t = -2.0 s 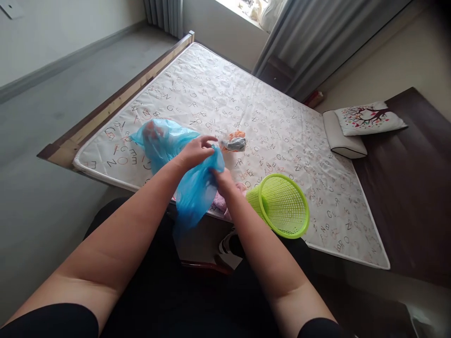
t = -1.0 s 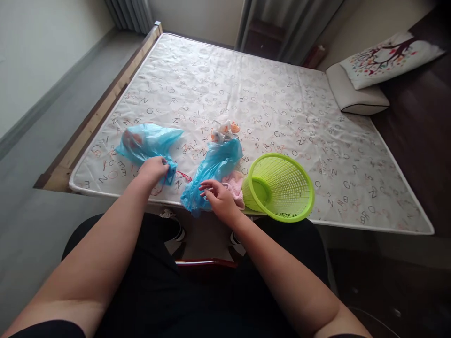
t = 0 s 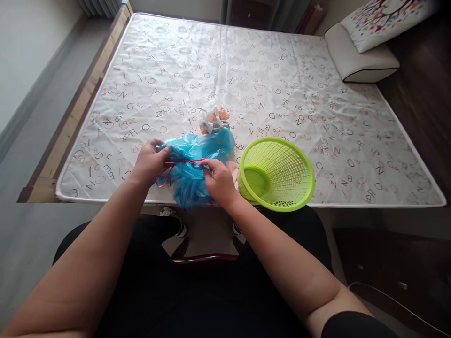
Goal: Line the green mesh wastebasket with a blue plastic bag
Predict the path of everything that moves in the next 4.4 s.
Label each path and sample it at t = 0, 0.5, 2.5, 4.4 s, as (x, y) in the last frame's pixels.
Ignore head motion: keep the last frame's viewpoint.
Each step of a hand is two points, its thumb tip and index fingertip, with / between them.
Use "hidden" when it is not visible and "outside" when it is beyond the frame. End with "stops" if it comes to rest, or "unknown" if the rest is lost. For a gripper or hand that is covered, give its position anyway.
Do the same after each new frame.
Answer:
blue plastic drawstring bag: (182, 158) (177, 161) (176, 165) (188, 173)
left hand: (175, 148)/(165, 145) (189, 154)/(186, 152) unknown
right hand: (206, 169)/(198, 166) (195, 174)/(196, 167) (222, 153)/(218, 157) (194, 186)/(201, 169)

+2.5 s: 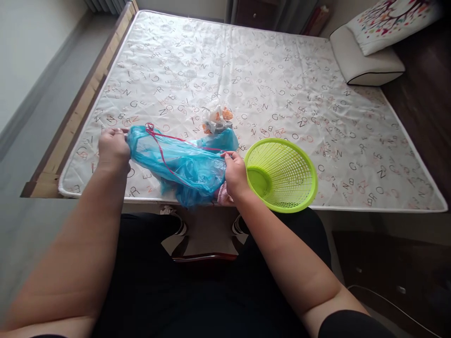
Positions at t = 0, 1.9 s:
blue plastic drawstring bag: (180, 163) (191, 171)
right hand: (225, 153)/(221, 156) (196, 185)/(203, 168)

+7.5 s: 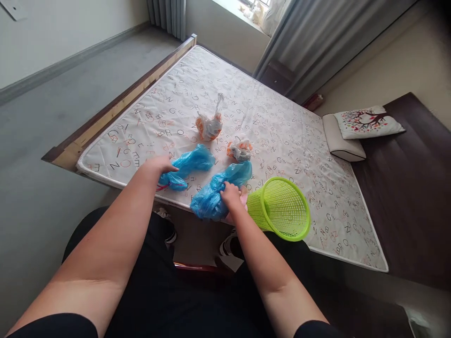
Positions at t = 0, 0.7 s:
blue plastic drawstring bag: (217, 192) (249, 204)
blue plastic drawstring bag: (192, 162) (191, 179)
right hand: (221, 190)/(224, 182) (265, 182)/(247, 186)

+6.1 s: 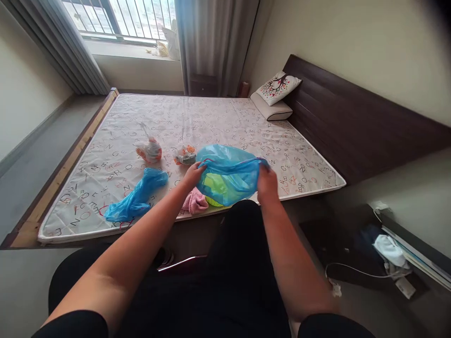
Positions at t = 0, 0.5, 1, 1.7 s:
blue plastic drawstring bag: (229, 174) (228, 179) (227, 184) (223, 193)

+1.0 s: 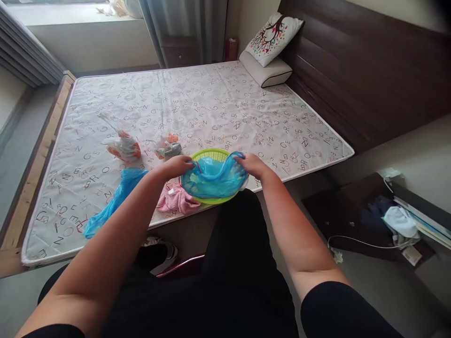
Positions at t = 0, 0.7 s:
blue plastic drawstring bag: (215, 178) (212, 190)
left hand: (195, 168)/(194, 166) (176, 182)/(178, 183)
right hand: (232, 159)/(235, 163) (242, 177)/(241, 179)

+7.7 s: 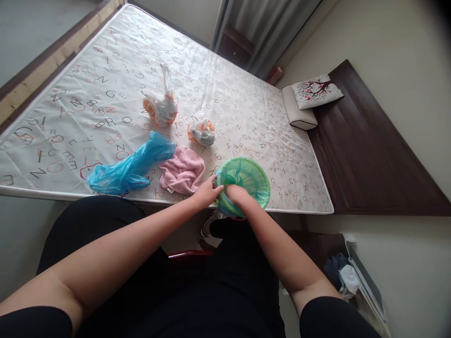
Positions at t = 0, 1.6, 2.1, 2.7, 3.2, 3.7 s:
left hand: (223, 187)/(218, 177) (228, 202)/(226, 192) (227, 201)/(225, 191) (225, 200)/(224, 190) (227, 199)/(225, 190) (221, 186)/(218, 168)
right hand: (221, 189)/(223, 194) (229, 183)/(230, 185) unknown

